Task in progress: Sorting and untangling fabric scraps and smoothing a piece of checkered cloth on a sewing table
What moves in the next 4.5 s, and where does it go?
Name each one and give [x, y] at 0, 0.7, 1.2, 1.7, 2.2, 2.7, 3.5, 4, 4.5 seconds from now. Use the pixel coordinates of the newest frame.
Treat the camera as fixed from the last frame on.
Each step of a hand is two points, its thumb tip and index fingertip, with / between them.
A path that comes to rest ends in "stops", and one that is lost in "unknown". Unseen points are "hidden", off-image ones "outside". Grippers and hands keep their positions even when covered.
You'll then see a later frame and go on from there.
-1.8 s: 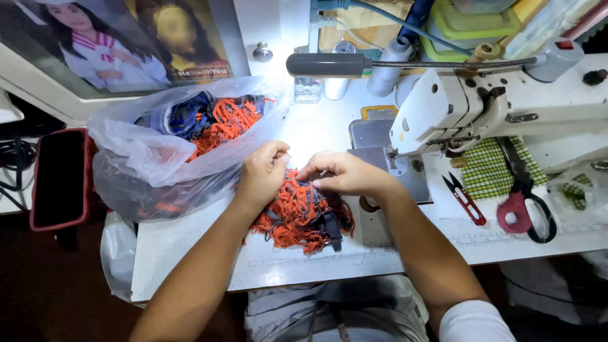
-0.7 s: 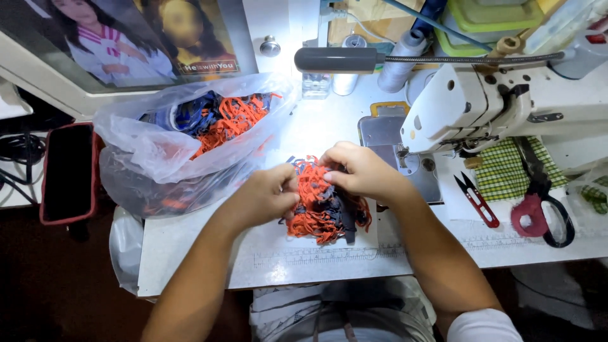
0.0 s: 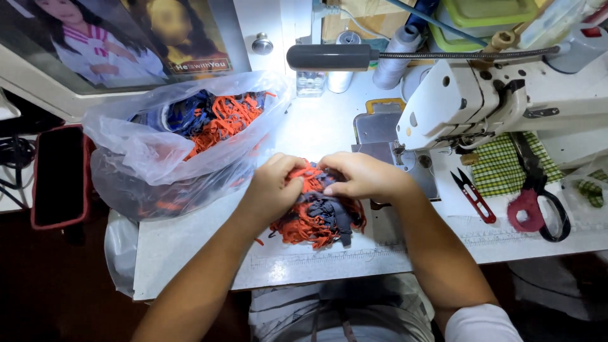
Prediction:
left hand: [301, 179]/[308, 168] [274, 181]/[277, 179] [297, 185]/[294, 175] [313, 190]/[320, 178] [304, 184]/[321, 171] [299, 175]/[317, 156] [302, 172]/[315, 161] [305, 175]/[308, 159] [294, 165]/[299, 153]
right hand: [324, 193]/[317, 171] [342, 171]/[333, 167] [322, 175]/[315, 166] [331, 156]/[326, 151] [339, 147]/[332, 139] [323, 175]/[317, 167] [328, 157]/[320, 152] [333, 158]/[326, 155] [321, 166]/[310, 159]

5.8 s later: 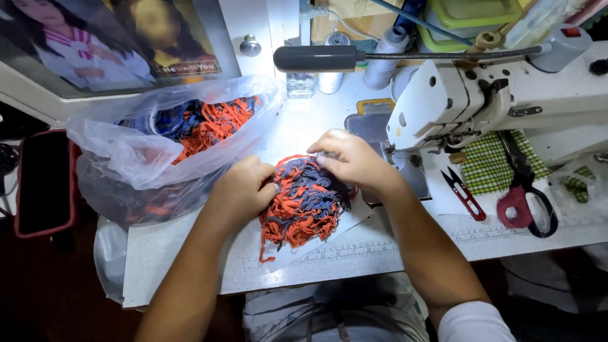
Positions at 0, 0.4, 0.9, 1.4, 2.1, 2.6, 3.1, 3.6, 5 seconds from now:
left hand: [271, 185]/[275, 179] [283, 186]/[280, 185] [279, 192]/[289, 189] [258, 156]/[265, 144] [282, 171]/[282, 163] [289, 176]/[291, 160] [282, 174]/[291, 158] [290, 176]/[298, 163] [286, 166]/[294, 150]
right hand: [319, 160]/[308, 154] [307, 147]/[290, 147] [308, 155]/[297, 151] [314, 155]/[303, 154] [318, 152]/[321, 150] [316, 173]/[309, 162] [316, 163]/[307, 154] [321, 159]/[311, 154] [317, 163]/[318, 162]

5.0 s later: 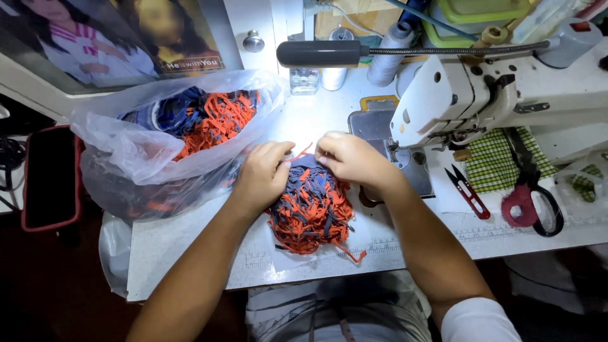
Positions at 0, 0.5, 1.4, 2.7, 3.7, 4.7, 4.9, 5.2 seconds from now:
bunch of orange and blue-grey fabric scraps: [309, 204] [309, 204] [310, 191] [301, 189] [294, 186] [286, 181] [296, 176] [304, 196]
white square backing cloth: [313, 209] [313, 209] [314, 197] [306, 190] [302, 188] [297, 184] [300, 180] [307, 197]
left hand: [289, 163]/[296, 147] [287, 162]/[294, 148] [286, 183]/[298, 156] [292, 213]/[296, 179] [277, 190]/[268, 182] [248, 132]/[258, 120] [250, 131]/[267, 119] [266, 143]/[269, 133]
right hand: [320, 160]/[321, 159] [318, 164]/[318, 164] [322, 174]/[321, 167] [322, 205]/[315, 188] [326, 203]/[326, 197] [287, 200]/[282, 173] [271, 215]/[259, 175] [279, 229]/[271, 187]

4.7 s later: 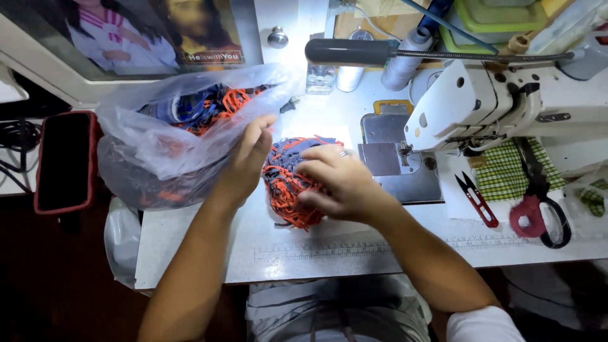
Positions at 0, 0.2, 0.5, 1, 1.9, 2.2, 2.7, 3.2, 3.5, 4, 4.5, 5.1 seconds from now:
bunch of orange and blue-grey fabric scraps: [299, 181] [309, 176] [315, 196] [319, 200] [323, 203] stops
white square backing cloth: [312, 184] [313, 180] [319, 198] [325, 209] stops
left hand: [268, 130]/[276, 118] [270, 129]/[284, 119] [282, 142]/[285, 133] [291, 157]/[296, 142] [281, 322]/[288, 283] [266, 324]/[268, 309] [265, 327]/[260, 330] outside/[279, 338] outside/[307, 334] outside unknown
right hand: [300, 200]/[297, 172] [283, 213]/[273, 174] [291, 228]/[283, 186] [334, 160]/[323, 141] [411, 270]/[398, 264] [411, 309]/[402, 291] [419, 304]/[418, 286] [443, 328]/[433, 317] [375, 335]/[363, 323] [498, 334]/[481, 320] [408, 288]/[397, 269] [360, 270]/[351, 257]

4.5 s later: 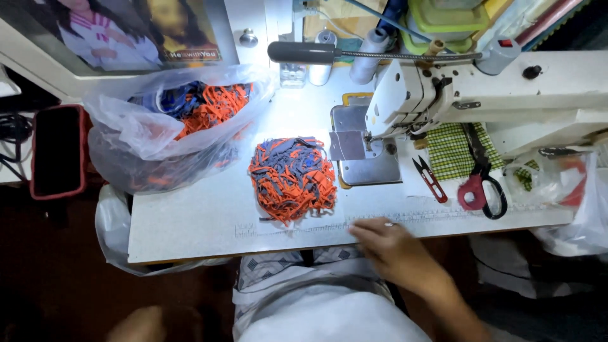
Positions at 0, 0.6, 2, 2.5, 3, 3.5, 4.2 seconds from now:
bunch of orange and blue-grey fabric scraps: [293, 178] [293, 178] [290, 185] [287, 189] [288, 189] [289, 186] [290, 182]
right hand: [361, 245]/[352, 230] [320, 230]/[313, 220] [298, 223]/[301, 218] [275, 216]/[269, 193] [284, 206]/[277, 187] [271, 225]/[266, 201] [319, 204]/[313, 185]

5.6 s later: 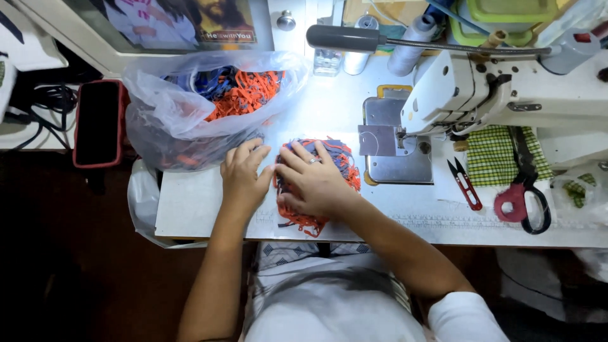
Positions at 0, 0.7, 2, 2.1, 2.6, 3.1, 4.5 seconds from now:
bunch of orange and blue-grey fabric scraps: [315, 184] [317, 184] [310, 184] [311, 184] [311, 183] [309, 182] [301, 174]
left hand: [274, 167]/[269, 150] [274, 173]/[269, 147] [277, 161]/[274, 142] [283, 162]/[277, 141] [287, 157]/[278, 131] [271, 162]/[269, 135] [260, 193]/[261, 184]
right hand: [278, 198]/[276, 163] [283, 171]/[280, 171] [330, 180]/[322, 186] [335, 179]/[324, 186] [296, 188]/[298, 149] [297, 185]/[300, 147] [295, 209]/[296, 206]

